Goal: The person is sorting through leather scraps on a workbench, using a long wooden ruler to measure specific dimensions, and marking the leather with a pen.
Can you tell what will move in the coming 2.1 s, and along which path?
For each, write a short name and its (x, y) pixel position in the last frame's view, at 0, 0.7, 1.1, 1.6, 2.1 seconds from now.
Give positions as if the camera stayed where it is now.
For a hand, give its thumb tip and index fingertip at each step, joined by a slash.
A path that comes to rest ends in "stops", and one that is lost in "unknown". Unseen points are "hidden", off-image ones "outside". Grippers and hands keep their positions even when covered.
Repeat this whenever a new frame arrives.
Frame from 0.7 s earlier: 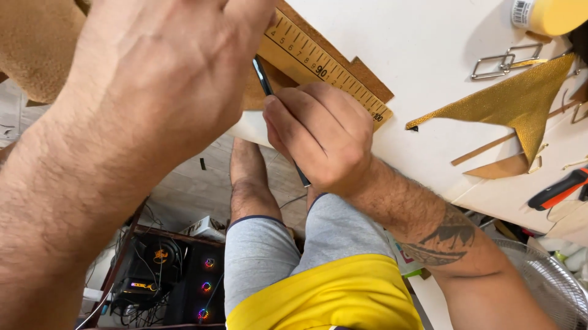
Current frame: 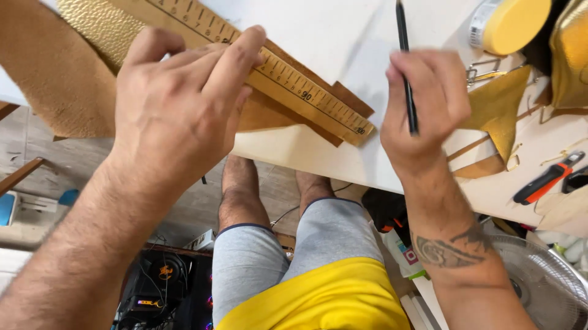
long wooden ruler: (271, 73) (329, 12) outside stops
black pen: (406, 69) outside stops
brown leather piece with marked lines: (268, 112) (294, 92) (294, 96) (402, 324) outside
left hand: (242, 72)/(258, 32) (270, 116)/(219, 106) (260, 104)/(241, 78) (240, 277)/(196, 299) outside/(304, 303)
right hand: (399, 64)/(395, 56) (381, 54)/(410, 27) (316, 112)/(338, 70) (426, 291)/(426, 266) outside

